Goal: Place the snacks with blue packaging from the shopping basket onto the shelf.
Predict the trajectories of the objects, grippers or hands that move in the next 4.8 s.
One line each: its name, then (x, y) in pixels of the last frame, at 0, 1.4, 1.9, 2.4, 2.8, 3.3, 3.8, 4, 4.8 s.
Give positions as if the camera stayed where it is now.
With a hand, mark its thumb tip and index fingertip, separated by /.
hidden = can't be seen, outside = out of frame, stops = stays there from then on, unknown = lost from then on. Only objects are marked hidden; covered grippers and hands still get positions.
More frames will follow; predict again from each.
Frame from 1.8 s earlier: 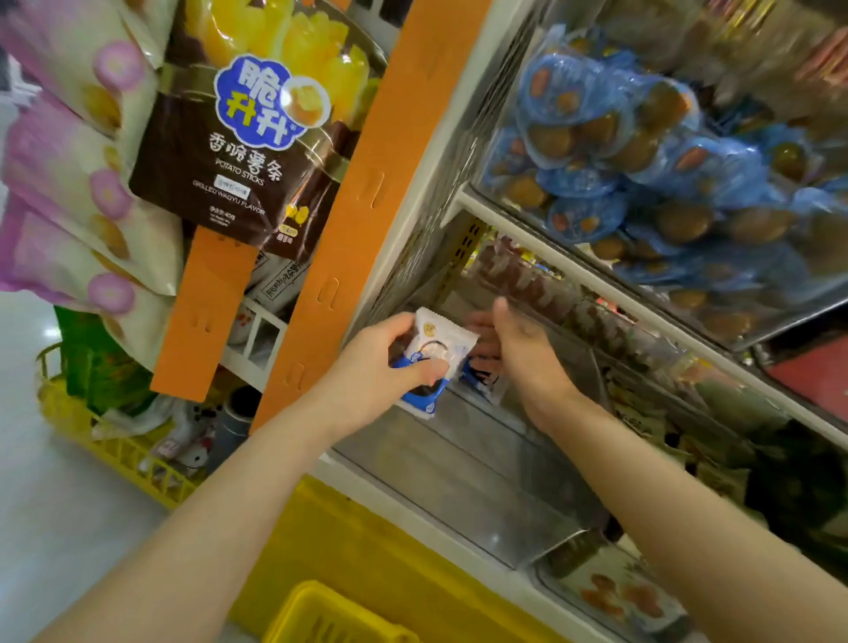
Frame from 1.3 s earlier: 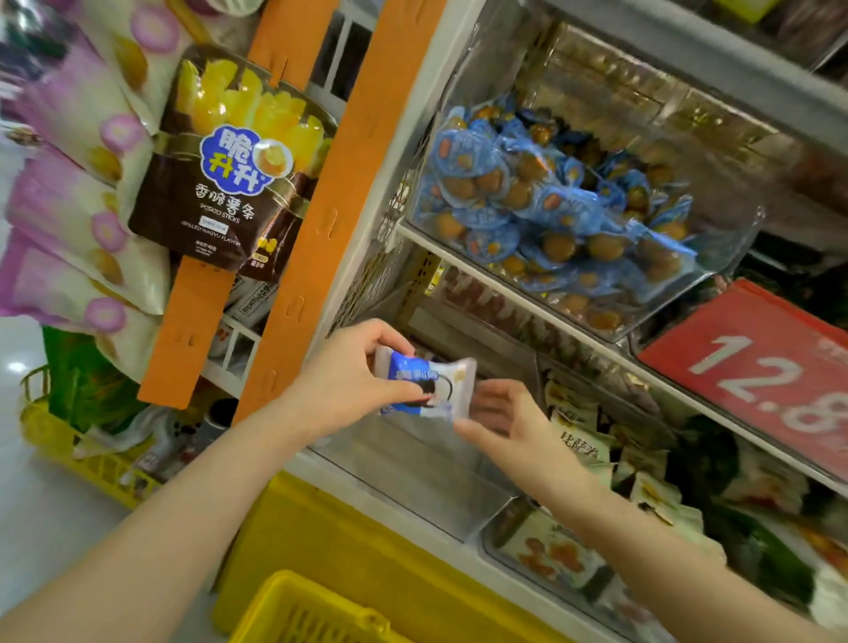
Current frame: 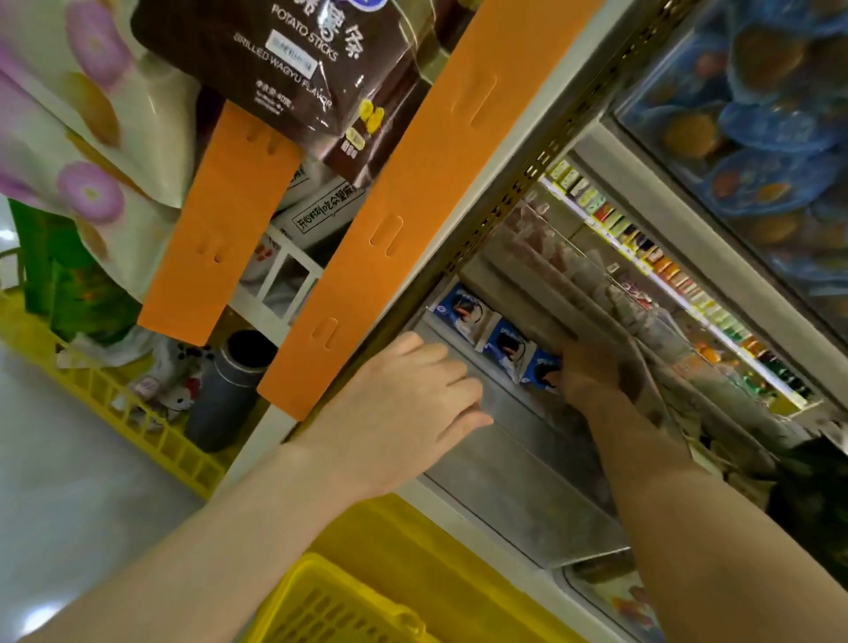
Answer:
blue and white cookie packet: (543, 370) (547, 387) stops
blue and white cookie packet: hidden hidden outside outside outside outside outside outside (433, 513)
blue and white cookie packet: hidden hidden hidden hidden hidden hidden outside outside (515, 596)
blue and white cookie packet: hidden hidden hidden hidden hidden outside outside outside (636, 558)
left hand: (496, 406)/(472, 414) outside outside outside outside outside outside outside (530, 563)/(497, 497)
right hand: (548, 368)/(559, 351) outside outside outside outside outside outside outside (675, 573)/(649, 579)

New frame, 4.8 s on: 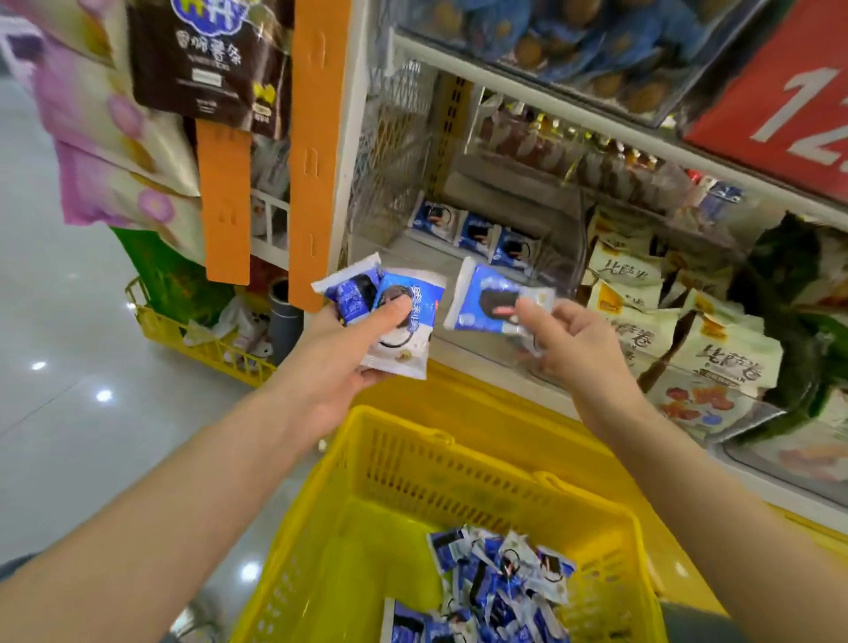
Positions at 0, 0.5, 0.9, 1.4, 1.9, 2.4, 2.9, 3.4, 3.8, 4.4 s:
blue and white cookie packet: (352, 294) (295, 268) (291, 264) (290, 253) (321, 270) (336, 271) (332, 264) (342, 264) (403, 271) (447, 300)
blue and white cookie packet: (403, 322) (357, 296) (353, 290) (353, 279) (382, 302) (482, 210) (480, 242) (467, 239) stops
blue and white cookie packet: (498, 302) (446, 223) (441, 225) (427, 222) stops
left hand: (407, 304)/(402, 290) (344, 270)/(335, 259) (332, 261)/(329, 254) (333, 252)/(333, 245) (370, 275)/(364, 266) (355, 267)/(343, 252) (348, 257)/(335, 241) (360, 255)/(343, 246) (411, 282)/(409, 252) (456, 286)/(467, 272)
right hand: (517, 300)/(511, 313) (444, 217)/(466, 217) (435, 223)/(458, 217) (426, 198)/(444, 191) (374, 290)/(375, 295) (476, 195)/(487, 192) (470, 234)/(477, 228) (455, 207)/(470, 195) (411, 230)/(401, 243) (474, 316)/(459, 276)

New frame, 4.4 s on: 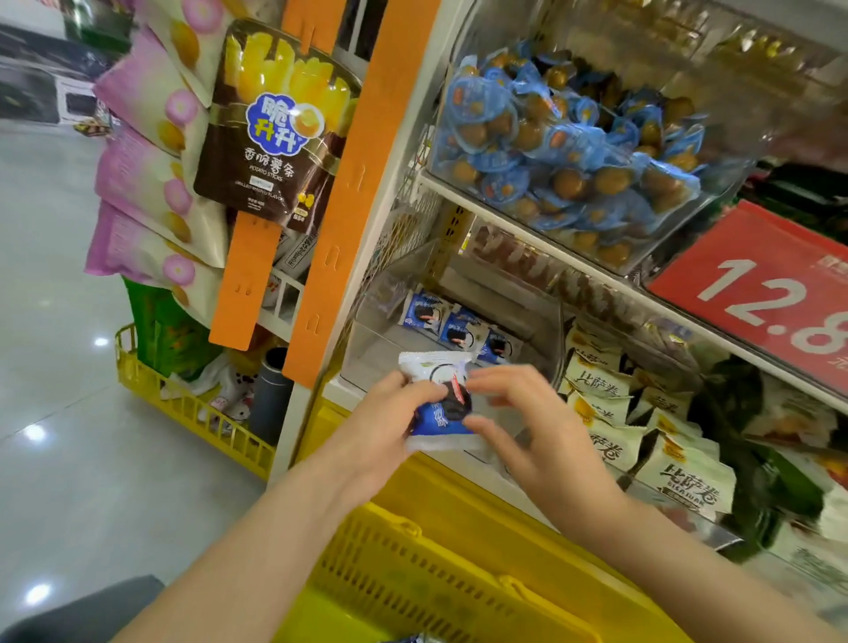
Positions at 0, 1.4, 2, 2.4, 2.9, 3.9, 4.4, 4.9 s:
blue and white cookie packet: (440, 399) (499, 347) (492, 353) stops
left hand: (448, 385)/(459, 373) (434, 353)/(427, 349) (432, 355)/(424, 349) (425, 375)/(424, 344) (286, 567)/(276, 554) (361, 623)/(353, 578) outside outside
right hand: (464, 420)/(454, 380) (494, 344)/(506, 330) (488, 345)/(499, 334) (458, 398)/(461, 365) outside/(482, 621) outside outside outside

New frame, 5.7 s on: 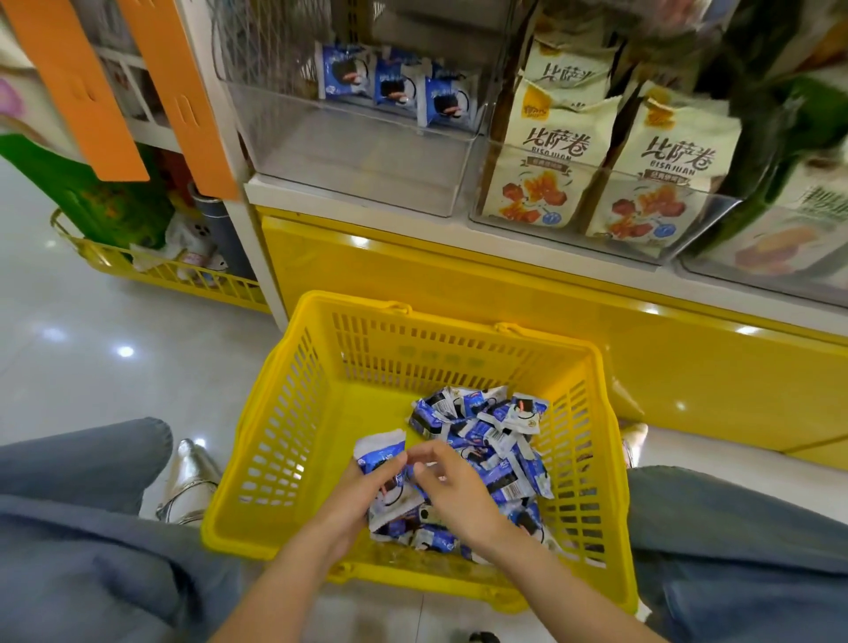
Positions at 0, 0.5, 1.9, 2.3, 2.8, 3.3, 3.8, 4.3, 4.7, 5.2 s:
blue and white cookie packet: (378, 443) (377, 436) (367, 355) (295, 199) (170, 53) (118, 53) (103, 56) (139, 51) (171, 48) (203, 99)
blue and white cookie packet: (390, 483) (386, 483) (381, 397) (334, 282) (274, 161) (235, 162) (224, 165) (241, 156) (293, 156) (413, 83)
blue and white cookie packet: hidden hidden (422, 397) (373, 269) (365, 41) (332, 75) (338, 70) stops
left hand: (411, 456)/(404, 444) (407, 448)/(399, 438) (427, 396)/(421, 366) (357, 253)/(353, 229) (245, 79)/(249, 91) (195, 83)/(184, 72) (183, 86)/(169, 75) (164, 40)/(231, 98) (216, 49)/(231, 70) (227, 92)/(213, 79)
right hand: (417, 460)/(405, 452) (491, 485)/(494, 449) (413, 405)/(446, 315) (364, 268)/(363, 253) (362, 41)/(381, 35) (327, 88)/(340, 63) (342, 84)/(352, 56) (187, 74)/(200, 74) (226, 117)/(236, 71) (374, 50)/(399, 35)

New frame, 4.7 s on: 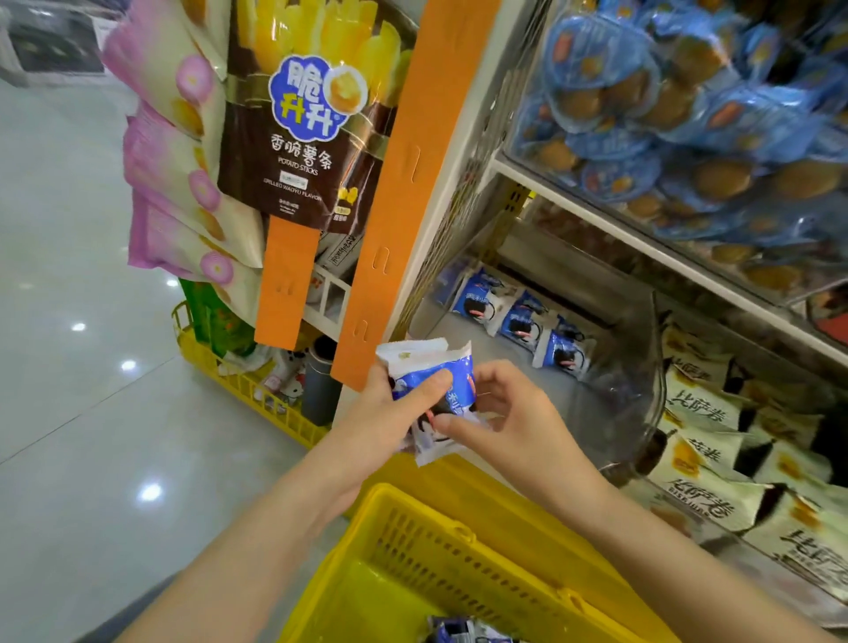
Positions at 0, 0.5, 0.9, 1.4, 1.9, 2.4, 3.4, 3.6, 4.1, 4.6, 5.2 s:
blue and white cookie packet: (408, 355) (408, 381) (397, 370) (415, 381) (473, 421) (510, 495) (558, 354) (558, 353) (561, 361) stops
blue and white cookie packet: (439, 402) (537, 328) (522, 332) (515, 321) (516, 331) stops
left hand: (449, 377)/(428, 345) (423, 371)/(410, 345) (415, 361)/(399, 333) (419, 363)/(412, 347) (481, 439)/(467, 387) (521, 438)/(525, 438) (490, 378)/(488, 380) (490, 377)/(491, 378) (485, 395)/(491, 365) (342, 570)/(334, 533) (336, 571)/(326, 568)
right hand: (426, 415)/(449, 381) (529, 324)/(548, 310) (518, 336)/(529, 323) (504, 319)/(519, 295) (499, 410)/(505, 408) (505, 503)/(511, 474) (563, 357)/(569, 341) (561, 354)/(569, 337) (520, 402)/(527, 370) outside/(466, 628) outside

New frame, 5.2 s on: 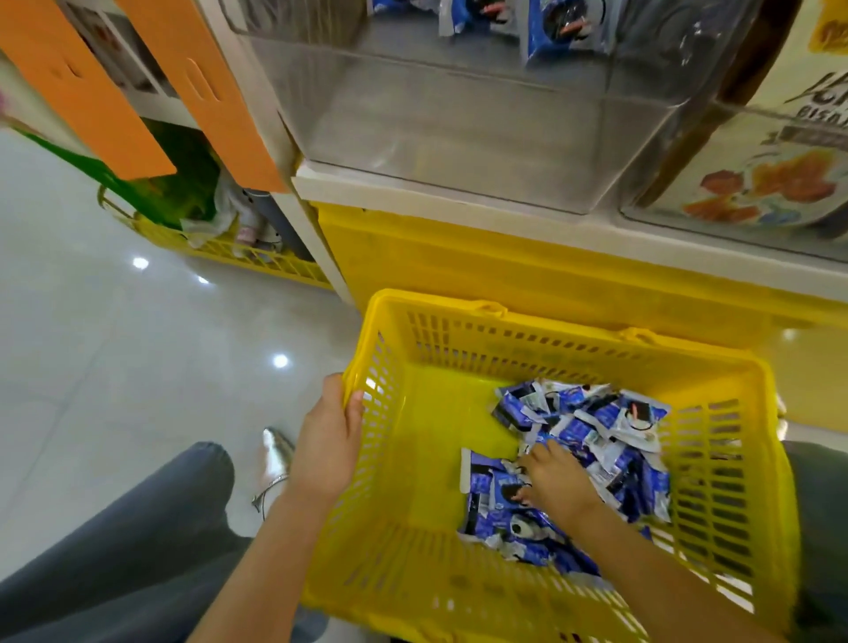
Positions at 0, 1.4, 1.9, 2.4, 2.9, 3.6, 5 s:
blue and white cookie packet: hidden (436, 471) (437, 476) (450, 492) (486, 475) (368, 253) (262, 130)
blue and white cookie packet: hidden hidden (533, 517) (495, 482) (554, 535) outside outside
left hand: (358, 388)/(351, 387) (437, 452)/(434, 442) (441, 456)/(432, 447) (467, 461)/(478, 459) (527, 486)/(501, 445) (390, 240)/(363, 194) (271, 134)/(258, 97)
right hand: (512, 483)/(519, 445) (527, 547)/(531, 500) (529, 511)/(525, 487) (520, 483)/(508, 458) (536, 539)/(549, 507) outside outside

